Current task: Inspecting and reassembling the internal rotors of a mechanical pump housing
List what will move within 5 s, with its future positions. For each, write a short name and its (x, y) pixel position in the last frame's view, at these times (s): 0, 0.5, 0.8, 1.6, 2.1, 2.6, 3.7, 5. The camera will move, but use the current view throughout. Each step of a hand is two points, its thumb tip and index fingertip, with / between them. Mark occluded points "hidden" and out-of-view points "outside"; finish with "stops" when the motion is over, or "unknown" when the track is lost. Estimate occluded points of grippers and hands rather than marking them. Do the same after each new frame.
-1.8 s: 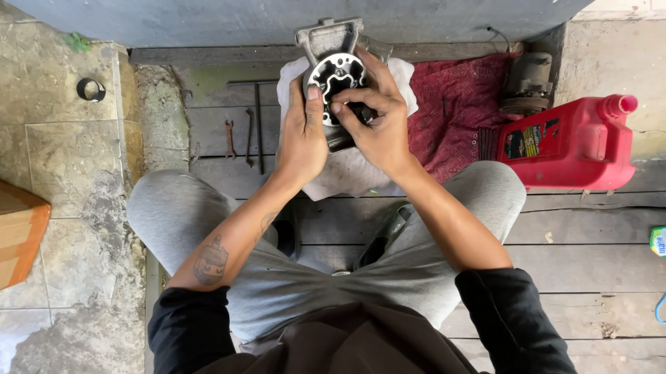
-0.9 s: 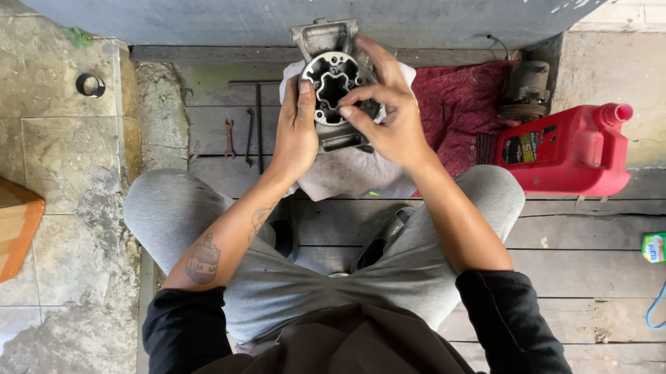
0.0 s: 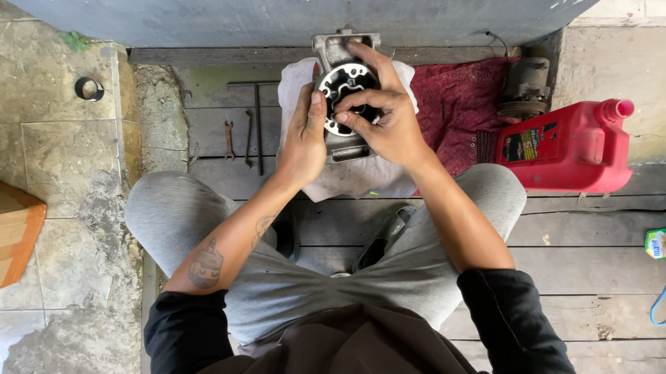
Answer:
grey metal pump housing with round face: (349, 98) (350, 98) (351, 98) (340, 98) (343, 102) (343, 99) (329, 91) (331, 93)
left hand: (317, 97)/(334, 85) (319, 98)/(335, 82) (320, 98)/(337, 86) (306, 95)/(328, 89) (312, 100)/(330, 87) (310, 97)/(329, 86) (300, 87)/(299, 69) (304, 90)/(306, 73)
right hand: (333, 122)/(336, 112) (338, 102)/(338, 95) (344, 91)/(346, 84) (353, 101)/(356, 100) (350, 105)/(351, 104) (365, 105)/(364, 103) (380, 82)/(381, 79) (349, 103)/(345, 102)

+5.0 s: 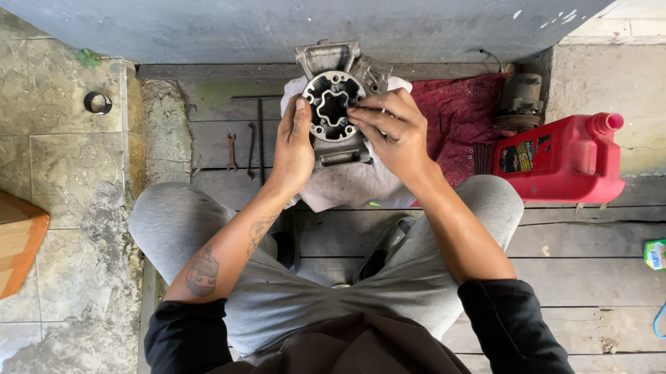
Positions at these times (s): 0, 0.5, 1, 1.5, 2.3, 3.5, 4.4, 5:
left hand: (308, 101)/(309, 85) (306, 102)/(304, 88) (310, 105)/(314, 89) (311, 107)/(326, 98) (296, 96)/(288, 80) (312, 105)/(321, 86) (315, 106)/(328, 90) (314, 110)/(327, 93)
right hand: (350, 113)/(347, 112) (347, 121)/(342, 115) (347, 120)/(347, 106) (335, 135)/(344, 128) (339, 126)/(347, 113) (364, 97)/(365, 84) (364, 101)/(370, 94) (365, 93)/(372, 88)

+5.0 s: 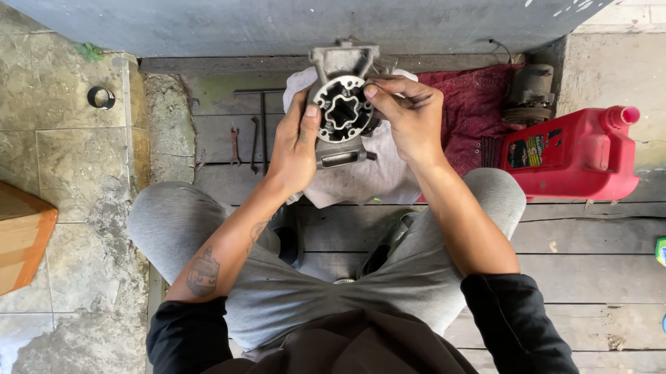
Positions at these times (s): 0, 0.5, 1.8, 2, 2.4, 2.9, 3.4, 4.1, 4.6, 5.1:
grey metal pump housing with round face: (341, 107) (328, 99) (324, 94) (333, 101) (345, 104) (343, 100) (345, 103) (374, 85) (367, 91) (366, 94)
left hand: (314, 107)/(327, 88) (297, 99)/(305, 80) (288, 96)/(311, 92) (303, 101)/(300, 78) (323, 107)/(313, 74) (327, 108)/(331, 102) (316, 107)/(323, 101) (332, 117)/(328, 105) (347, 131)/(333, 132) (330, 118)/(317, 124)
right hand: (367, 88)/(373, 83) (359, 99)/(369, 98) (367, 102)/(363, 99) (368, 100)/(371, 87) (339, 115)/(344, 100) (340, 117)/(340, 101) (368, 91)/(361, 66) (406, 83)/(401, 52) (397, 89)/(395, 57) (393, 87)/(386, 53)

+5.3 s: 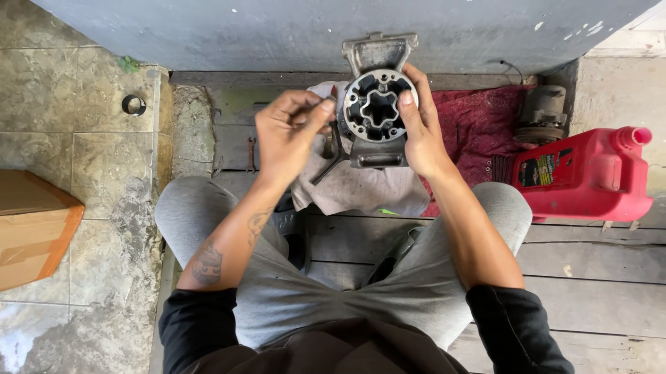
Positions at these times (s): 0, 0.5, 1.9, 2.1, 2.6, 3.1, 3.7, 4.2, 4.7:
grey metal pump housing with round face: (380, 104) (365, 115) (363, 122) (363, 126) (361, 129) (356, 126) (353, 129) (355, 131) (350, 134)
left hand: (330, 109)/(324, 103) (332, 116)/(324, 118) (334, 112)/(327, 116) (339, 112)/(329, 114) (344, 110)/(334, 105) (340, 106)/(329, 102) (342, 106)/(338, 100) (346, 110)/(340, 102) (340, 112)/(329, 104)
right hand: (405, 95)/(399, 66) (390, 108)/(380, 78) (387, 116)/(379, 84) (383, 121)/(375, 88) (381, 124)/(371, 92) (372, 121)/(371, 91) (369, 124)/(366, 95) (366, 128)/(364, 99) (364, 132)/(357, 100)

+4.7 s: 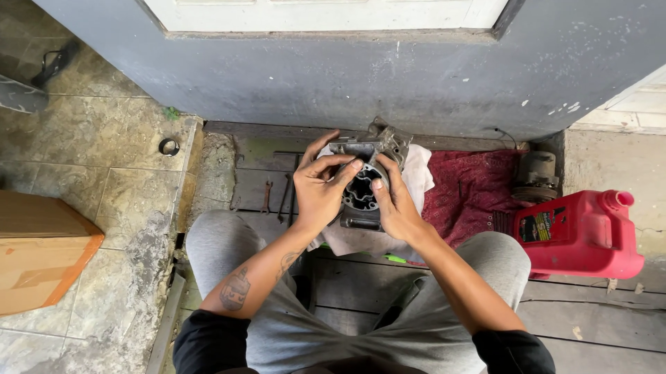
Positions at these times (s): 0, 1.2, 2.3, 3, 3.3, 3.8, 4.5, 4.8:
grey metal pump housing with round face: (365, 184) (362, 180) (371, 170) (368, 173) (364, 175) (364, 177) (366, 174) (381, 168)
left hand: (359, 165)/(350, 158) (349, 158)/(345, 152) (341, 152)/(339, 146) (352, 161)/(349, 150) (359, 162)/(355, 154) (348, 160)/(343, 155) (349, 160)/(343, 153) (343, 167)/(339, 161)
right hand: (377, 182)/(372, 157) (379, 176)/(373, 151) (392, 166)/(387, 144) (387, 166)/(383, 144) (380, 172)/(376, 148) (380, 176)/(378, 150) (383, 169)/(381, 144) (401, 164)/(397, 140)

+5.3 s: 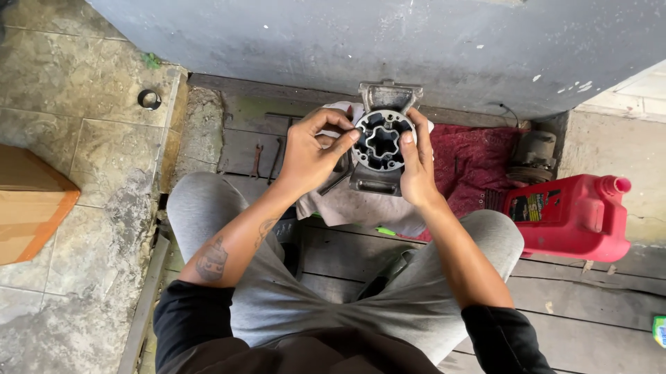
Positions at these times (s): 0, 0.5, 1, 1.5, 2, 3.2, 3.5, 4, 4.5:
grey metal pump housing with round face: (383, 138) (382, 141) (384, 138) (387, 138) (386, 140) (384, 144) (385, 144) (376, 151) (384, 144)
left hand: (358, 136)/(352, 127) (358, 139)/(360, 115) (355, 132)/(352, 124) (348, 131)/(343, 121) (357, 136)/(355, 126) (359, 137)/(355, 130) (359, 135)/(356, 130) (327, 113)/(322, 109) (345, 129)/(338, 107)
right hand: (407, 134)/(401, 109) (406, 138)/(401, 113) (408, 137)/(405, 112) (411, 135)/(407, 110) (409, 136)/(405, 112) (408, 141)/(402, 116) (411, 141)/(404, 116) (400, 147)/(394, 120) (410, 140)/(405, 116)

